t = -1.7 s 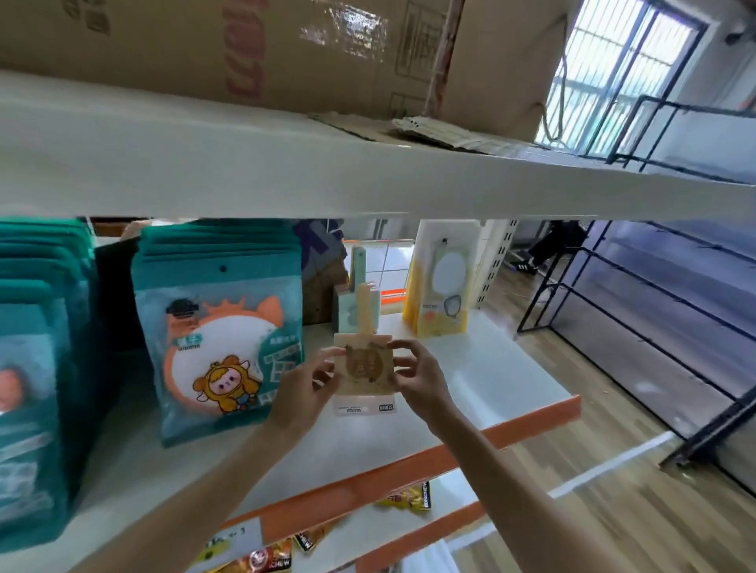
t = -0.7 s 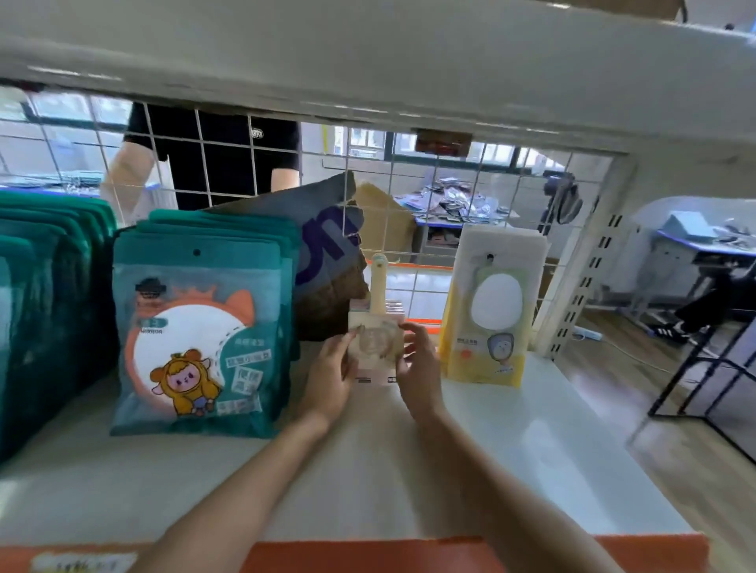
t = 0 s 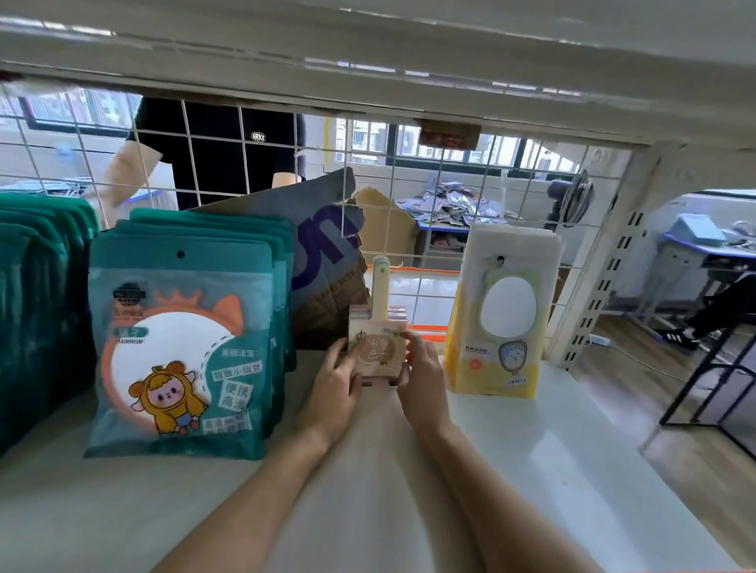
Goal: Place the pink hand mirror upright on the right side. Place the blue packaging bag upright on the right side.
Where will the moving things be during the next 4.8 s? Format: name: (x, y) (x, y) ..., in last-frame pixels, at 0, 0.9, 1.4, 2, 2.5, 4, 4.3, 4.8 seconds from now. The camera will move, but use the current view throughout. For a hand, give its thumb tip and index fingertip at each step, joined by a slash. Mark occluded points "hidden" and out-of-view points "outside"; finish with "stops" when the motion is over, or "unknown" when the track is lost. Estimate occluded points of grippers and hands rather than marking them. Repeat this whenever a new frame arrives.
left hand: (358, 370)/(360, 335) (359, 382)/(359, 335) (328, 421)/(343, 374) (15, 511)/(44, 434) unknown
right hand: (400, 364)/(402, 328) (394, 386)/(401, 335) (378, 419)/(374, 365) (146, 517)/(141, 433) outside outside outside outside

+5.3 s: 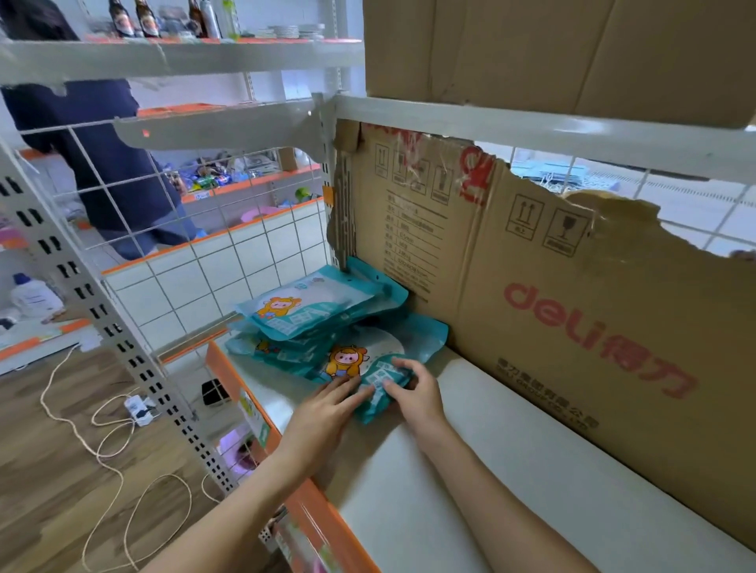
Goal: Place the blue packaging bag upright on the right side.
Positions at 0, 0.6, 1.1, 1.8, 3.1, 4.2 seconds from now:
blue cartoon packaging bag: (384, 360) (441, 421) (526, 543) hidden hidden hidden
left hand: (347, 427)/(371, 392) (378, 437)/(388, 398) (431, 532)/(445, 494) outside unknown
right hand: (384, 381)/(390, 361) (480, 454)/(483, 429) outside unknown

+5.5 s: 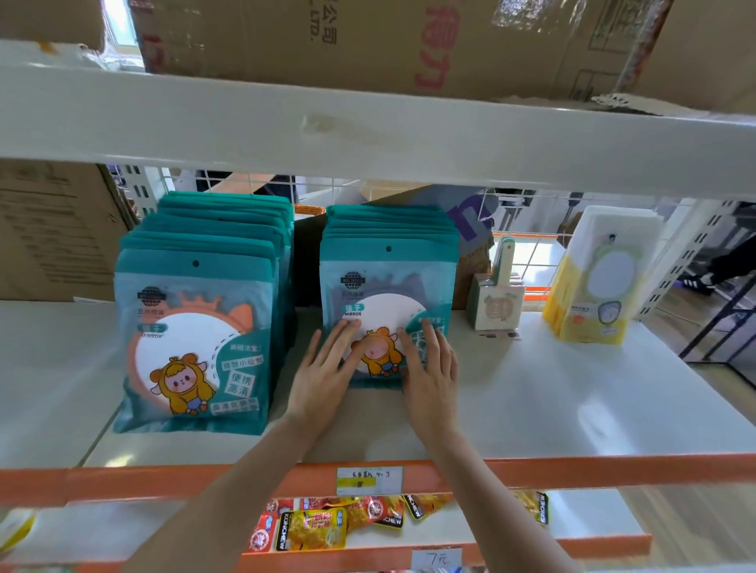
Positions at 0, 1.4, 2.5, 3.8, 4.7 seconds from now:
left hand: (337, 378)/(362, 333) outside outside outside outside
right hand: (396, 378)/(405, 330) (9, 518)/outside outside outside outside

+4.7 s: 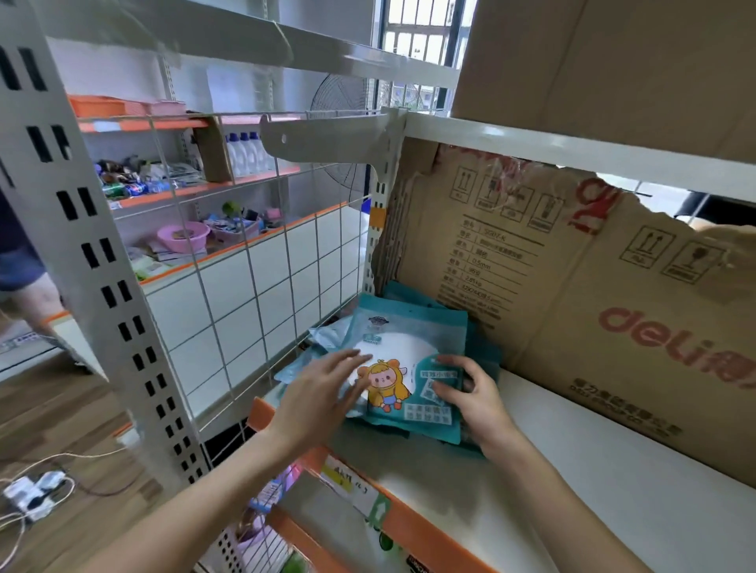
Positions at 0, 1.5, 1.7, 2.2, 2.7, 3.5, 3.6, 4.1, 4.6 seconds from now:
blue cartoon packaging bag: (403, 366) outside outside hidden hidden hidden hidden outside outside
left hand: (373, 375)/(373, 354) (730, 516)/outside outside unknown
right hand: (431, 386)/(436, 362) outside outside unknown

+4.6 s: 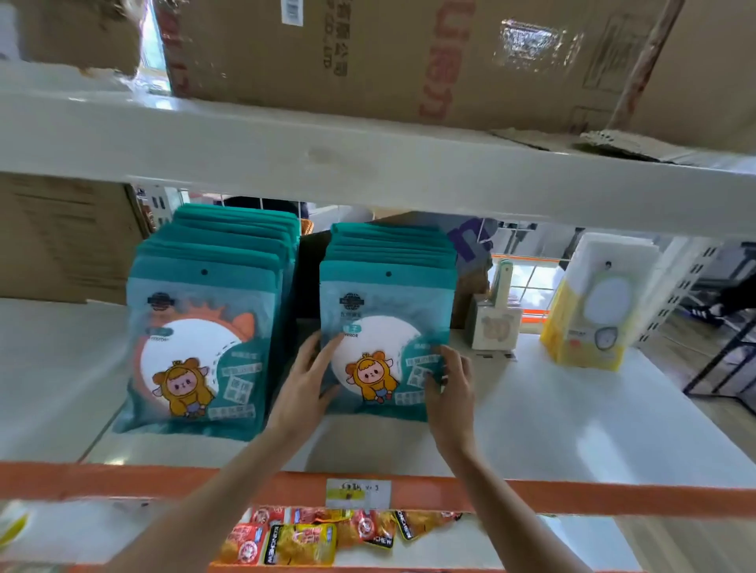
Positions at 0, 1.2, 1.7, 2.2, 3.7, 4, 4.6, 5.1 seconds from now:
left hand: (336, 389)/(337, 335) (329, 413)/(334, 363) (222, 468)/(227, 416) outside outside outside outside outside
right hand: (431, 375)/(431, 350) (426, 396)/(424, 366) (275, 474)/(272, 421) outside outside outside outside outside

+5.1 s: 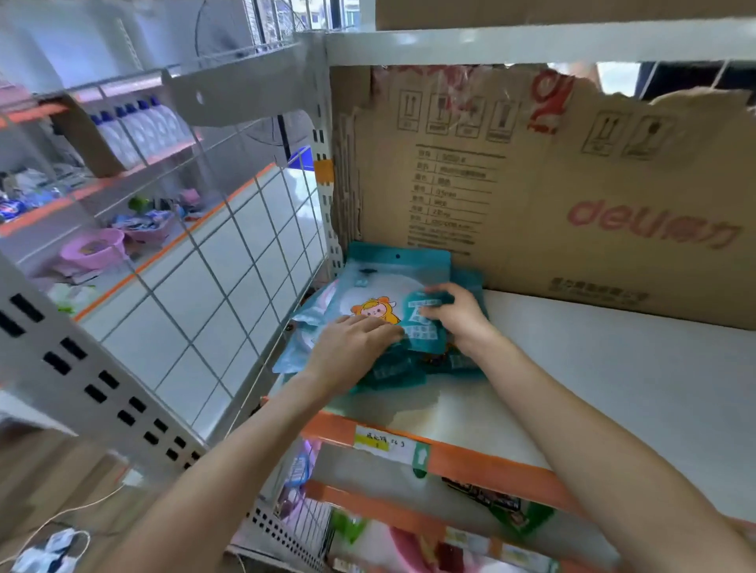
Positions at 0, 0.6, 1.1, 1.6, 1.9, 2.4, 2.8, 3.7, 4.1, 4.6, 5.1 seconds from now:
blue cartoon packaging bag: (390, 300) (507, 323) outside outside outside outside hidden hidden hidden outside outside
left hand: (394, 339)/(400, 335) (451, 326)/(464, 298) (683, 354)/(704, 322) outside outside outside unknown
right hand: (422, 313)/(423, 291) (566, 340)/(573, 314) outside outside outside unknown

